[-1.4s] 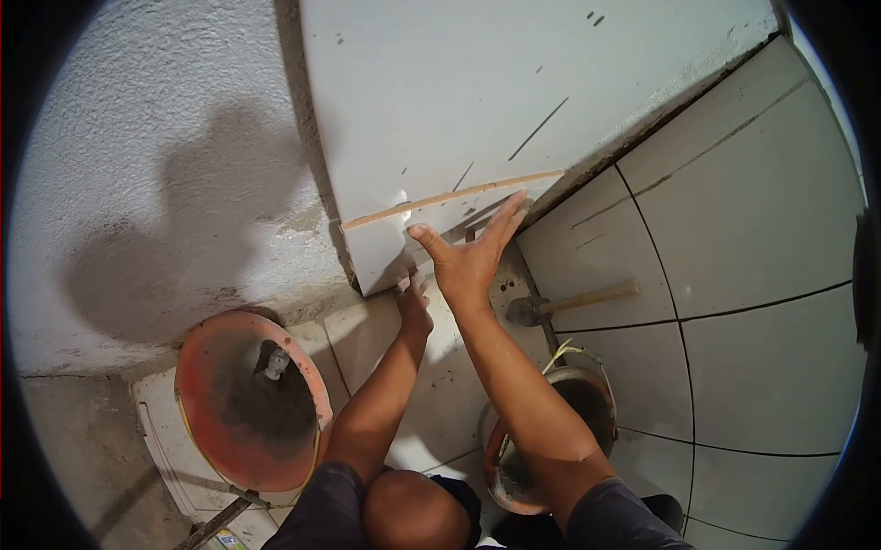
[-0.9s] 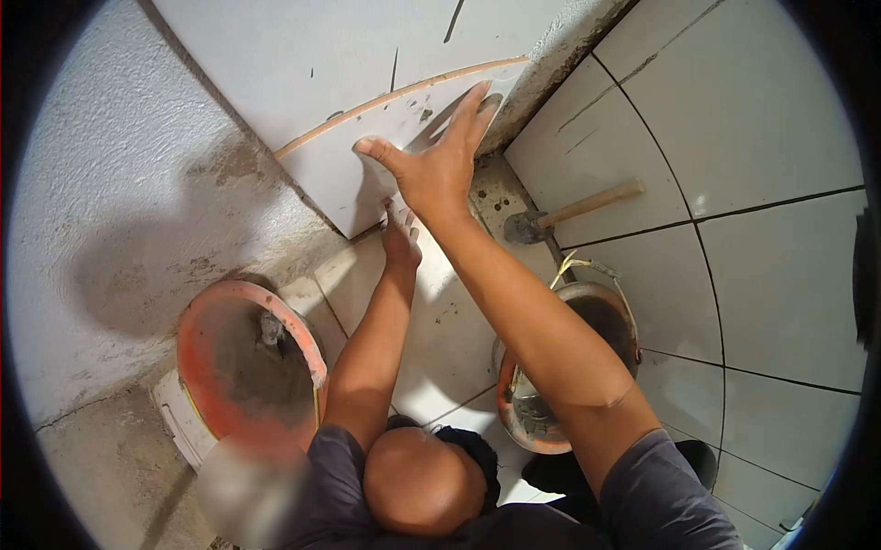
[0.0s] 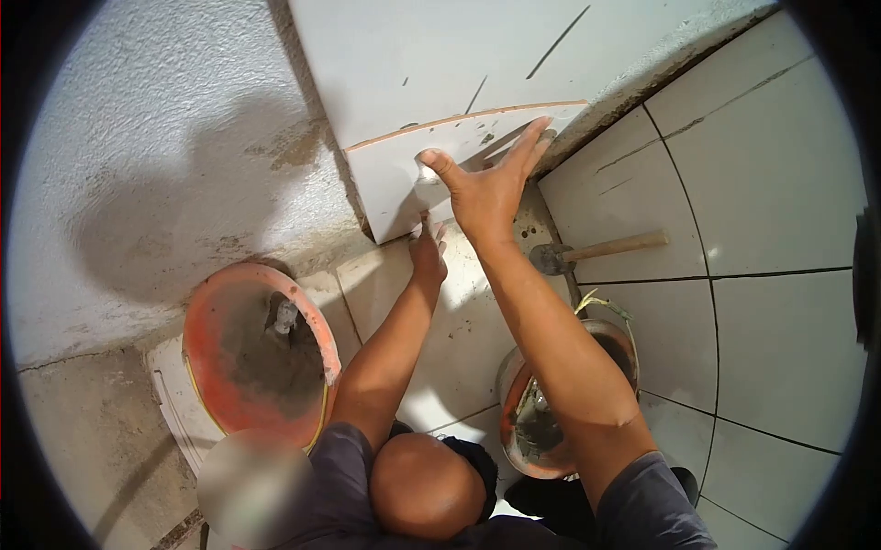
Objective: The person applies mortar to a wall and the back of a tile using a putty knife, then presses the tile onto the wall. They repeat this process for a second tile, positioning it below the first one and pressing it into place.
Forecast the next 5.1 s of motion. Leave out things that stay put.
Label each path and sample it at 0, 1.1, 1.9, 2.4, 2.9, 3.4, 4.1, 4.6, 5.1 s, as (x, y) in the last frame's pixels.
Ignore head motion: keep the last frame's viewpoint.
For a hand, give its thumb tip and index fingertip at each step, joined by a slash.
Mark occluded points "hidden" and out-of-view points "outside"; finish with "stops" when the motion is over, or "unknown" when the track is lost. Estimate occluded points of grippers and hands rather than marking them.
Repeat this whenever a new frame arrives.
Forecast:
left hand: (423, 212)/(425, 214) (424, 213)/(419, 218) (427, 214)/(423, 218) (425, 220)/(441, 210) (395, 234)/(413, 227) (417, 220)/(426, 225) (418, 219)/(428, 223) (415, 223)/(427, 226) (412, 224)/(423, 221)
right hand: (420, 158)/(549, 126) (413, 162)/(540, 122) (420, 156)/(545, 125) (429, 161)/(558, 127) (437, 163)/(556, 128) (448, 162)/(556, 124) (455, 161)/(554, 124) (445, 161)/(552, 123) (436, 160)/(551, 125)

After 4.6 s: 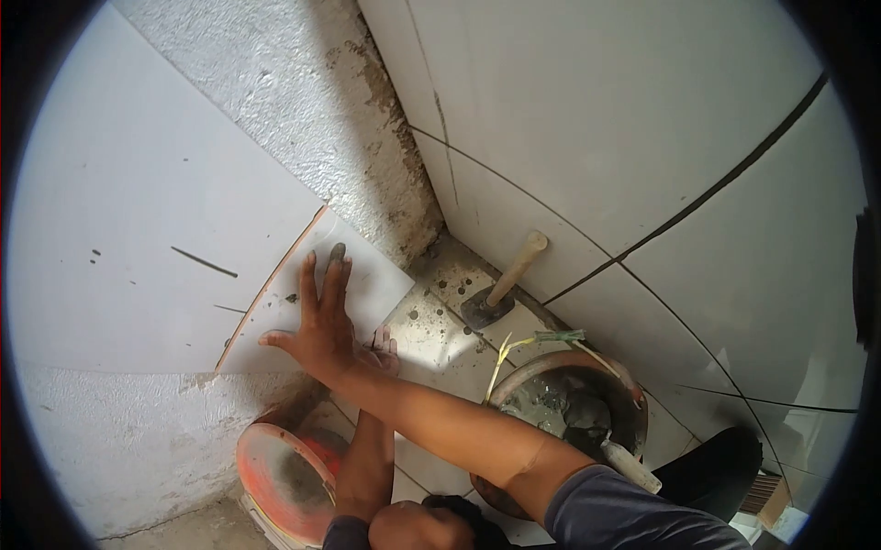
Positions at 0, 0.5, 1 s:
small white cut ceramic tile: (317, 305) (324, 306) (333, 299)

